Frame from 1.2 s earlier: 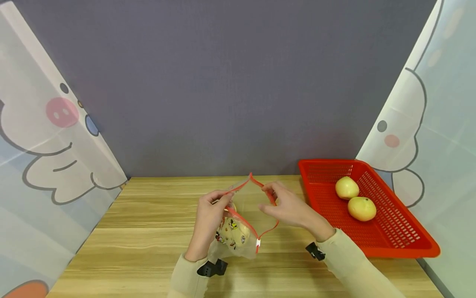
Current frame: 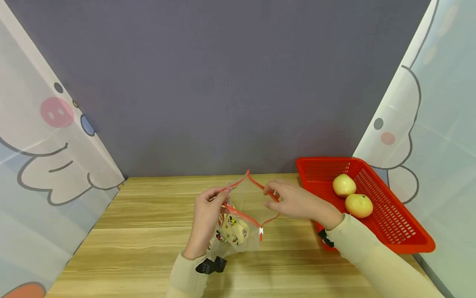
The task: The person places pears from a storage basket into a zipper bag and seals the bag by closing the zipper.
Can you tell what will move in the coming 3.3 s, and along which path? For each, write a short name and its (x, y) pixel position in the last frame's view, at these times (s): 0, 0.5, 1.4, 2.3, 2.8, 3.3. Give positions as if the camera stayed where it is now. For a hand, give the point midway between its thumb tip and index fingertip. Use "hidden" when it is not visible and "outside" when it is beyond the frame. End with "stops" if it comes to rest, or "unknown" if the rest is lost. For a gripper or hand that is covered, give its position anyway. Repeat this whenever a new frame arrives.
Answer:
right hand: (266, 203) (272, 202) (299, 187) (327, 188) (334, 195) (344, 200)

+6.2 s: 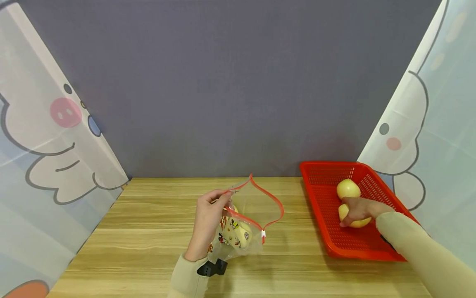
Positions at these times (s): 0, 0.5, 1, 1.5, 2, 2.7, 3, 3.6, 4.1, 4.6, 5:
yellow pear: (355, 215) (353, 214) (347, 208) (340, 204) (335, 200) (330, 195) (327, 195) (317, 192) (312, 191) (307, 191) (300, 191)
right hand: (346, 215) (346, 214) (340, 210) (333, 207) (329, 203) (326, 197) (324, 197) (314, 193) (308, 192) (302, 193) (296, 193)

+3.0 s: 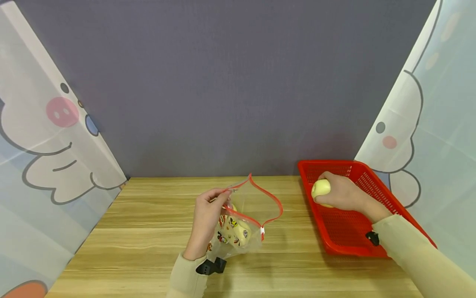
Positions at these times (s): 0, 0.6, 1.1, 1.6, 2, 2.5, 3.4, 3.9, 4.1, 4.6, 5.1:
yellow pear: (325, 193) (315, 190) (310, 189) (305, 189) (298, 189) (289, 190) (274, 194) (272, 194) (274, 194) (269, 198) (266, 202)
right hand: (322, 195) (312, 191) (306, 190) (300, 191) (294, 191) (284, 193) (268, 197) (267, 197) (267, 197) (264, 202) (258, 202)

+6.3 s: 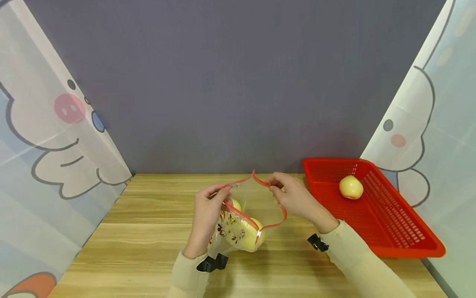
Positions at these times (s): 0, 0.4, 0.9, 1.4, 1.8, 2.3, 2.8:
right hand: (268, 190) (270, 195) (275, 201) (286, 187) (293, 171) (307, 165) (312, 166)

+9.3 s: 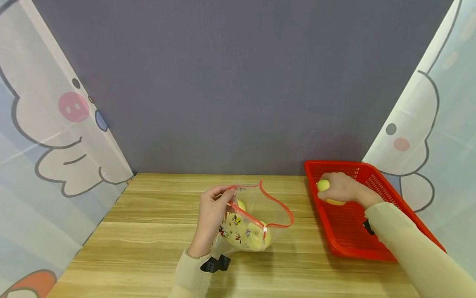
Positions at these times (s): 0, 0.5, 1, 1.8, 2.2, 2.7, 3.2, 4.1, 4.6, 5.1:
yellow pear: (257, 236) (256, 236) (257, 237) (257, 236) (257, 236) (257, 236) (256, 236) (249, 238) (248, 239) (243, 238)
yellow pear: (332, 192) (321, 190) (311, 190) (297, 190) (289, 195) (282, 200) (279, 203) (270, 224) (268, 227) (262, 226)
right hand: (324, 195) (315, 193) (304, 191) (292, 192) (283, 199) (275, 204) (270, 205) (268, 199) (269, 195) (266, 189)

